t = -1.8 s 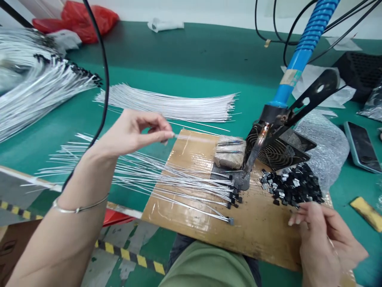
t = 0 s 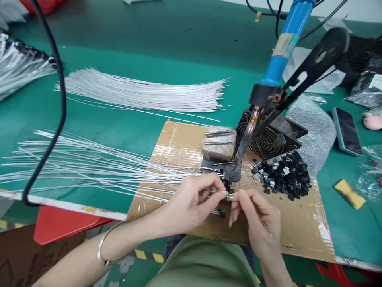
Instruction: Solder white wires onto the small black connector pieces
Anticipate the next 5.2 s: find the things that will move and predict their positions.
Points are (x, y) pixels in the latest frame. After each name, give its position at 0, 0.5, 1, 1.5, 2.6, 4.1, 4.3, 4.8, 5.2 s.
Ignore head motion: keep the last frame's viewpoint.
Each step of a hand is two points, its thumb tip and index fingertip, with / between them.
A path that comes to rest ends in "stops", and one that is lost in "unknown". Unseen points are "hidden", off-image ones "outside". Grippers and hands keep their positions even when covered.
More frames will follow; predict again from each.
pair of white wires: (146, 169) (153, 165) (151, 166) (152, 167) stops
thin silver solder wire: (260, 219) (264, 212) (264, 213) (267, 210) (264, 212) (268, 208) (267, 211) (292, 226) (289, 225)
left hand: (226, 192)/(220, 202) (227, 187)/(221, 194) (227, 188)/(222, 198) (227, 189)/(223, 198) (225, 185)/(222, 194) (224, 186)/(225, 194) stops
right hand: (243, 192)/(231, 203) (242, 189)/(231, 188) (235, 192)/(229, 192) (237, 191)/(233, 196) (236, 188)/(231, 189) (236, 189)/(231, 192) (236, 189)/(232, 191) (261, 192)/(264, 188) (269, 189)/(270, 190)

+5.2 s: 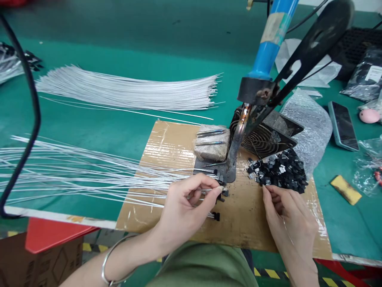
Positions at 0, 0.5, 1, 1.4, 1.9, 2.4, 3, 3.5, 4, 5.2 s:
pair of white wires: (136, 175) (134, 174) (139, 172) (141, 174) (141, 174) (139, 171) (141, 166) stops
thin silver solder wire: (285, 226) (300, 226) (273, 214) (265, 214) (263, 215) (258, 215) (251, 212) (254, 208) stops
small black connector: (265, 184) (267, 189) (232, 192) (226, 192) (225, 193) (224, 185) (226, 176) (227, 171) stops
left hand: (218, 188)/(219, 194) (217, 186)/(217, 193) (219, 187)/(216, 195) (224, 192)/(221, 199) (224, 190)/(220, 198) (221, 182)/(218, 189) (220, 174)/(218, 181) (221, 169)/(219, 176) stops
right hand: (264, 189)/(265, 190) (266, 191)/(266, 190) (236, 190)/(235, 186) (230, 192)/(228, 189) (234, 190)/(227, 190) (253, 194)/(247, 204) (238, 187)/(237, 197) (239, 183)/(241, 195) stops

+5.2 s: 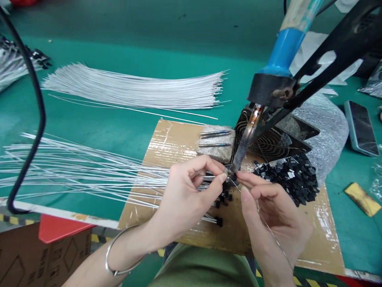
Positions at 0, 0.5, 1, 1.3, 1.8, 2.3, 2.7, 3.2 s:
thin silver solder wire: (263, 221) (263, 221) (263, 221) (261, 220) (257, 225) stops
right hand: (244, 189)/(246, 202) (242, 190)/(245, 201) (241, 190)/(244, 200) (242, 189)/(243, 200) (236, 194)/(239, 200) (236, 193)/(239, 200) (237, 192)/(238, 197) (235, 193)/(237, 196)

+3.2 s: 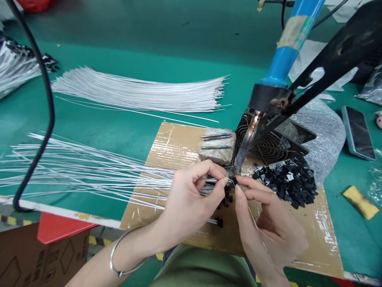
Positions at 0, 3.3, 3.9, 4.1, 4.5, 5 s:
pair of white wires: hidden (113, 147) (130, 178) (131, 177) (136, 180) (135, 176)
thin silver solder wire: (256, 226) hidden (260, 243) (262, 244) (257, 250) hidden
left hand: (224, 179)/(225, 187) (184, 181)/(178, 192) (199, 204)/(199, 216) (201, 205)/(199, 215) (207, 208)/(200, 214) (208, 204)/(202, 214)
right hand: (236, 194)/(237, 197) (318, 213)/(285, 210) (231, 214)/(233, 227) (234, 212)/(235, 224) (233, 219)/(231, 226) (233, 223)/(231, 231)

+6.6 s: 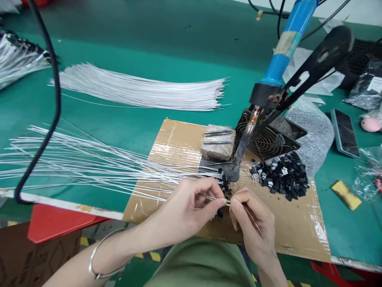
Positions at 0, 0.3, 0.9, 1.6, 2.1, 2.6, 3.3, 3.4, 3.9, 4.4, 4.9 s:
thin silver solder wire: (252, 220) (254, 216) (257, 208) (259, 206) (259, 207) (257, 209) (260, 212) (261, 213) (264, 212) stops
left hand: (227, 199)/(220, 209) (223, 186)/(217, 194) (222, 186)/(218, 194) (221, 189)/(219, 201) (219, 187)/(221, 196) (222, 186)/(220, 195) (224, 188)/(224, 197) (224, 188)/(223, 198) (223, 188)/(221, 197) stops
right hand: (236, 198)/(234, 217) (279, 186)/(248, 185) (232, 190)/(226, 190) (232, 190)/(229, 198) (233, 188)/(228, 193) (234, 188)/(227, 191) (231, 191)/(228, 193) (231, 191)/(227, 193) (233, 193)/(229, 196) (234, 192)/(230, 194) (234, 194)/(231, 199)

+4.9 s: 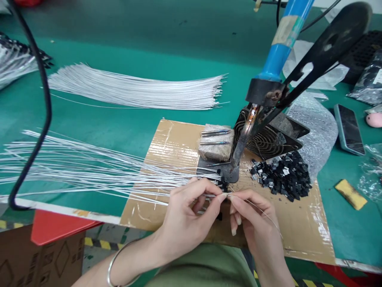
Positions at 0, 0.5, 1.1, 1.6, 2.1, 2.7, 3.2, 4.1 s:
thin silver solder wire: (264, 213) (264, 213) (261, 217) (257, 218) (276, 216) (281, 207) (267, 217) (268, 215)
small black connector: hidden hidden hidden hidden (254, 173) (255, 183) (231, 194) (232, 191)
left hand: (220, 193)/(221, 203) (219, 192)/(219, 202) (219, 192)/(219, 201) (222, 192)/(221, 202) (222, 190)/(223, 195) (219, 189)/(220, 196) (224, 190)/(223, 198) (226, 189)/(225, 197)
right hand: (233, 197)/(229, 202) (233, 197)/(228, 201) (233, 196)/(228, 200) (233, 195)/(228, 199) (256, 175)/(257, 177) (254, 185)/(255, 185) (235, 189)/(233, 191) (260, 192)/(241, 179)

